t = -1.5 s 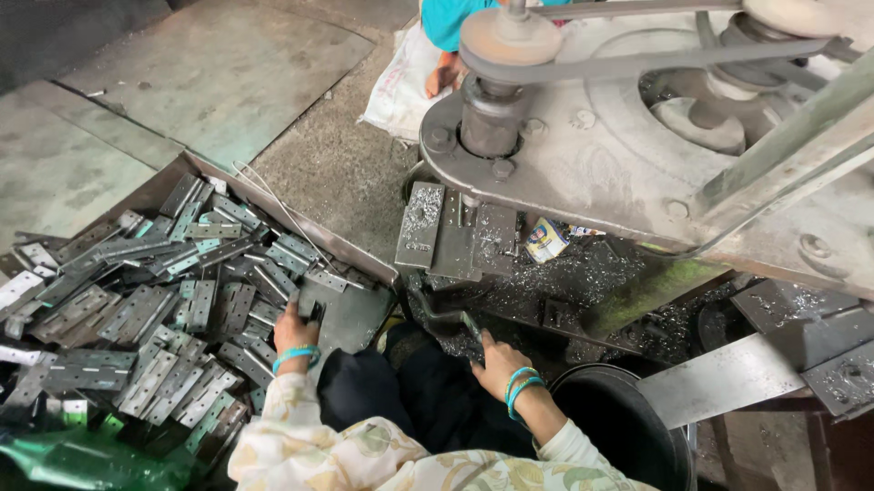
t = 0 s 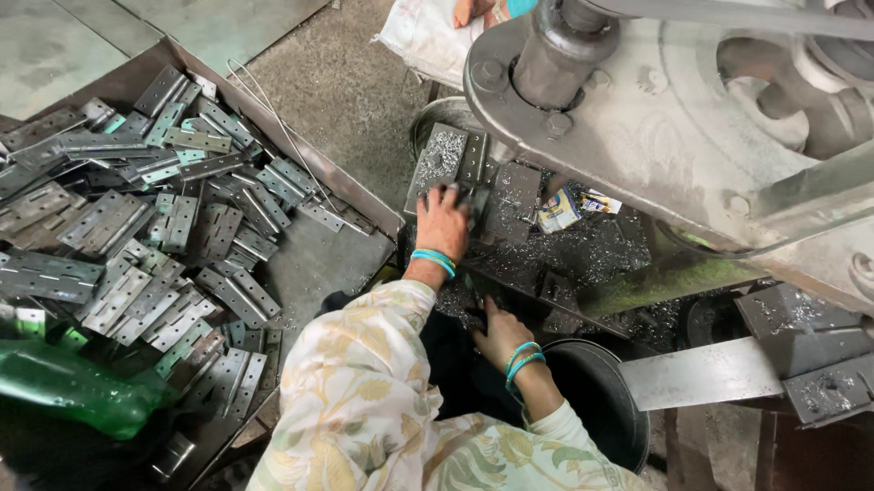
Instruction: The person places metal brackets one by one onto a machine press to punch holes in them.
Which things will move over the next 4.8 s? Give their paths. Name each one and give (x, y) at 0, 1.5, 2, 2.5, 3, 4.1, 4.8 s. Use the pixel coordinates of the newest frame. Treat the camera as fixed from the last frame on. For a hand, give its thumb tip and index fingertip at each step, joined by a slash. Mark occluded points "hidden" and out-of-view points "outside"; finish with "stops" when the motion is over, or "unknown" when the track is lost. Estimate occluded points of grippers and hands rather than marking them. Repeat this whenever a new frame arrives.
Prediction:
steel hinge bracket: (472, 166) (474, 158) (471, 149) (475, 145) (473, 155) (471, 156) (477, 151)
left hand: (465, 223)/(468, 201) (466, 214)/(463, 206) (464, 204)/(463, 201) (466, 206)/(464, 197) (461, 201)/(460, 195) (469, 193)/(467, 177) (472, 192)/(471, 176)
right hand: (475, 333)/(490, 296) (472, 341)/(489, 305) (471, 339)/(486, 308) (474, 331)/(488, 298) (477, 329)/(493, 299) (470, 328)/(487, 307) (468, 343)/(491, 317)

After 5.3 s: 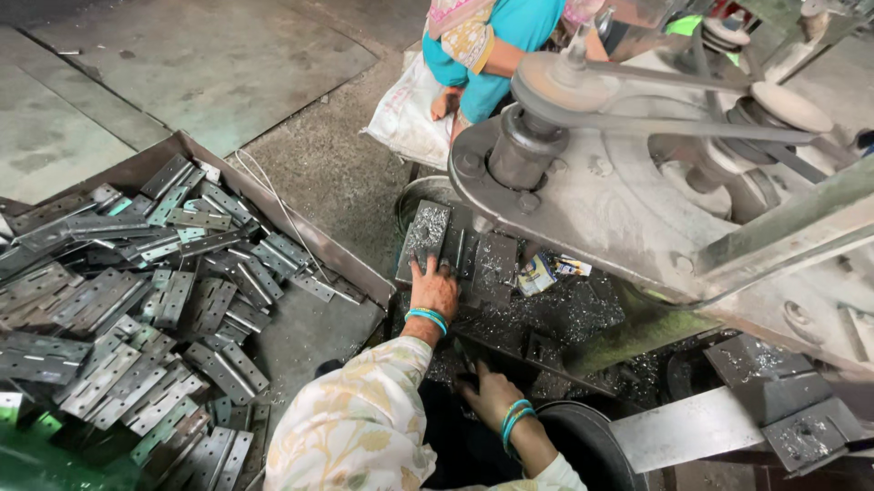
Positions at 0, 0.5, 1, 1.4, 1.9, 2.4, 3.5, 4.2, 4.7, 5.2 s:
steel hinge bracket: (459, 254) (452, 277) (450, 277) (497, 286) (453, 286) (453, 275) (457, 247) (458, 236) (458, 230) (456, 226)
dark metal press lever: (467, 359) (465, 362) (481, 339) hidden hidden hidden (471, 353) (467, 357) (468, 352) (464, 360)
left hand: (452, 289)/(448, 282) (445, 312)/(445, 296) (447, 293)/(446, 276) (464, 284)/(459, 268) (278, 242)/(271, 212) (437, 279)/(425, 258) (454, 273)/(451, 266) (454, 263)/(452, 255) (451, 255)/(450, 248) (452, 263)/(449, 255)
right hand: (463, 388)/(478, 366) (459, 395)/(476, 365) (479, 343)/(495, 313) (505, 302)/(513, 289) (459, 318)/(460, 294) (459, 330)/(463, 292) (473, 382)/(483, 349) (466, 396)/(477, 358) (471, 382)/(481, 350) (463, 382)/(472, 351)

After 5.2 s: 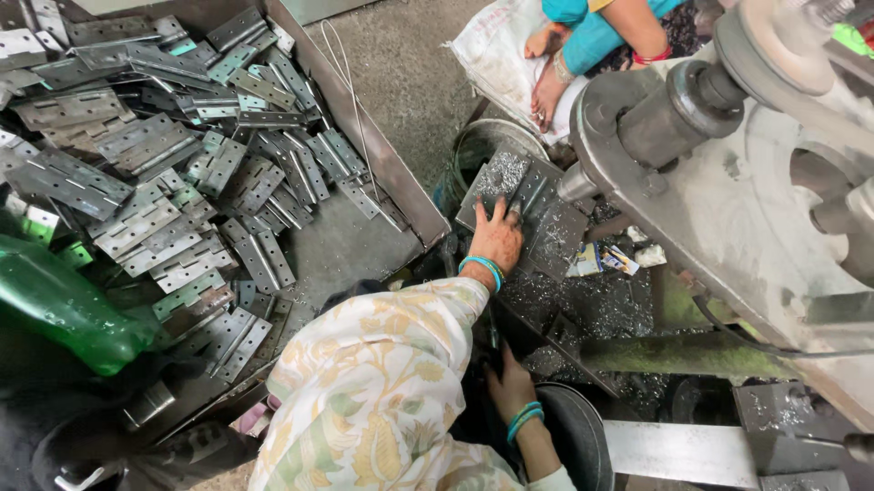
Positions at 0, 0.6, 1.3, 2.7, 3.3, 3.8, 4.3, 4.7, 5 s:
steel hinge bracket: (389, 217) (389, 217) (392, 221) (308, 265) (315, 271) (378, 243) (533, 223) (539, 209) (536, 202)
dark metal press lever: (494, 338) (492, 342) (499, 324) (498, 333) (502, 332) (496, 328) (498, 321) (501, 319) (504, 316)
left hand: (516, 236)/(514, 227) (516, 212)/(516, 195) (379, 257)/(393, 233) (309, 270)/(288, 245) (287, 273)/(278, 240) (350, 241)/(347, 203) (505, 271)/(516, 247) (504, 261)/(502, 242) (503, 257)/(502, 243)

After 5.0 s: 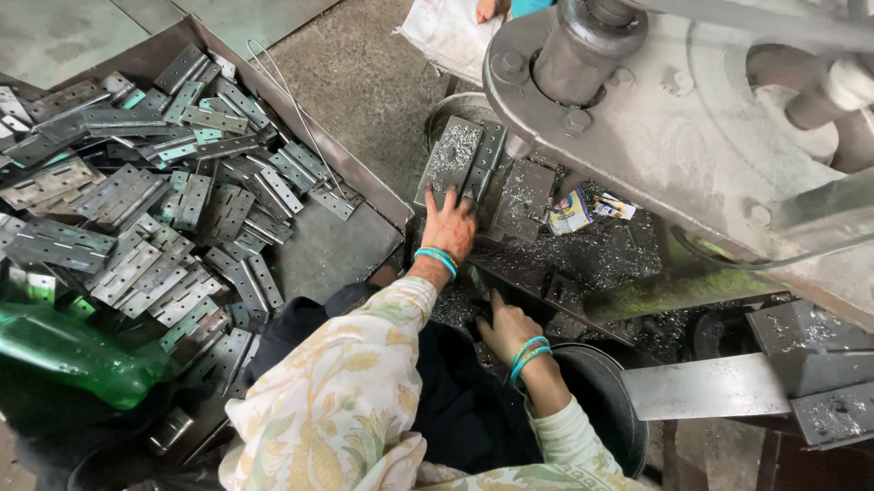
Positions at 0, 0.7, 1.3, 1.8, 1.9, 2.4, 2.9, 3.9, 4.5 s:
steel hinge bracket: (485, 165) (482, 150) (484, 147) (488, 142) (487, 140) (479, 157) (481, 156) (487, 147) (472, 205)
dark metal press lever: (481, 285) (483, 290) (479, 303) (478, 309) (477, 303) (473, 302) (474, 305) (474, 306) (480, 291)
left hand: (469, 227)/(467, 213) (477, 214)/(473, 202) (476, 206)/(474, 197) (473, 202)/(471, 193) (474, 197)/(472, 189) (468, 195)/(469, 183) (472, 195)/(470, 181) (479, 188)/(477, 176) (468, 247)/(463, 228)
right hand: (479, 322)/(495, 289) (482, 325)/(496, 289) (475, 334)/(491, 298) (472, 345)/(484, 311) (474, 336)/(488, 301) (468, 337)/(481, 303) (473, 337)/(484, 302) (474, 339)/(484, 301) (478, 326)/(495, 292)

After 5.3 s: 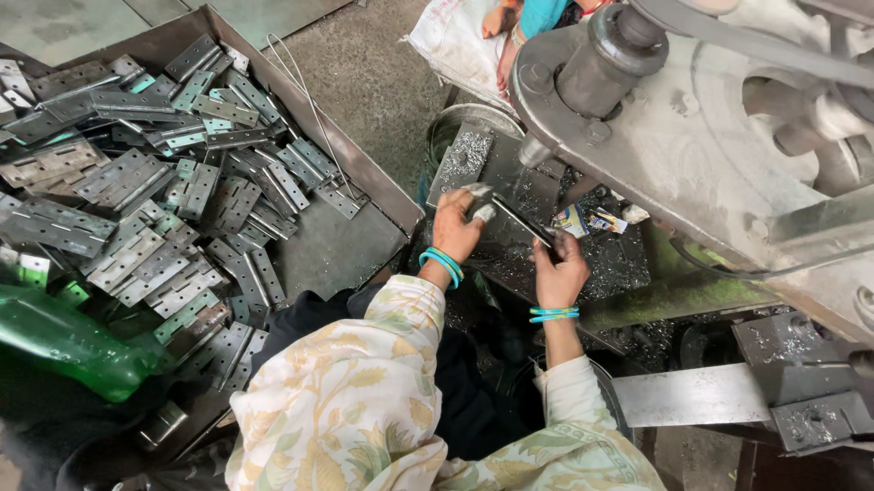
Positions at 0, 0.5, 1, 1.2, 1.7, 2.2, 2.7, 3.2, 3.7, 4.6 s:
steel hinge bracket: (520, 221) (493, 206) (491, 192) (488, 190) (494, 191) (498, 186) (502, 175) (503, 170) (496, 169) (507, 157)
dark metal press lever: hidden hidden (484, 309) (482, 293) (484, 318) (482, 322) (487, 306) (490, 295) (480, 314) (488, 287)
left hand: (484, 216)/(482, 192) (479, 239)/(480, 221) (480, 222)/(480, 213) (481, 220)/(479, 214) (479, 223)/(478, 214) (487, 215)/(486, 205) (493, 217)/(488, 204) (492, 213)/(486, 200) (490, 210)/(484, 197) (438, 210)/(431, 184)
right hand: (535, 241)/(547, 228) (494, 277)/(506, 251) (478, 347)/(493, 309) (482, 331)/(495, 295) (484, 353)/(493, 312) (484, 350)/(493, 317) (486, 337)/(499, 305) (489, 326)/(500, 291) (483, 342)/(487, 309) (493, 317)/(503, 291)

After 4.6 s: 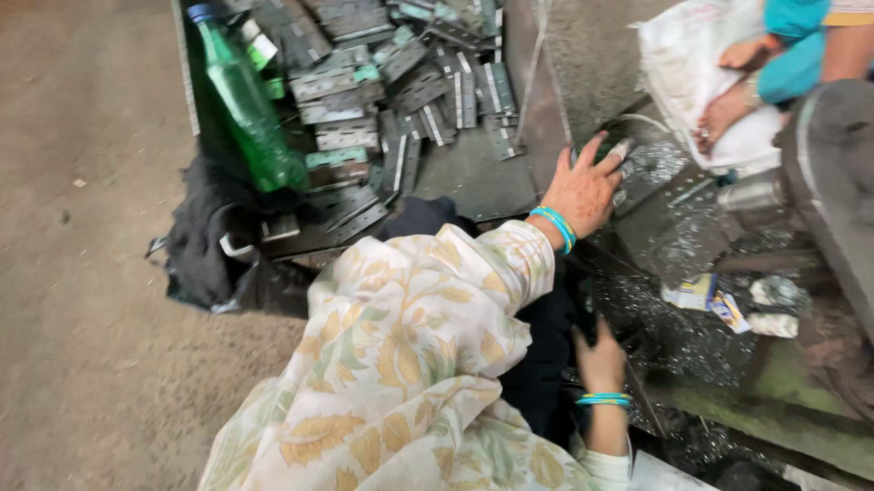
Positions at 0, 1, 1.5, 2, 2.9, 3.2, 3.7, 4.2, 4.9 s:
steel hinge bracket: (355, 217) (370, 194) (615, 167) (692, 207) (691, 211) (695, 203) (698, 201) (698, 195) (681, 206)
dark metal press lever: (589, 303) (596, 311) (594, 306) (596, 314) (595, 317) (591, 316) (561, 327) (558, 327) (551, 328)
left hand: (607, 203)/(616, 176) (378, 205)/(382, 190) (581, 181)/(603, 153) (621, 243)/(629, 233) (632, 251)/(635, 242) (638, 247)/(637, 238) (639, 245)/(643, 233) (644, 238)/(645, 229) (637, 236)/(639, 228)
right hand: (576, 331)/(599, 316) (584, 333)/(604, 310) (574, 334)/(602, 315) (572, 344)/(604, 322) (569, 345)/(605, 325) (567, 345)/(602, 323) (534, 357)/(571, 335) (539, 357)/(567, 335) (540, 356)/(555, 327)

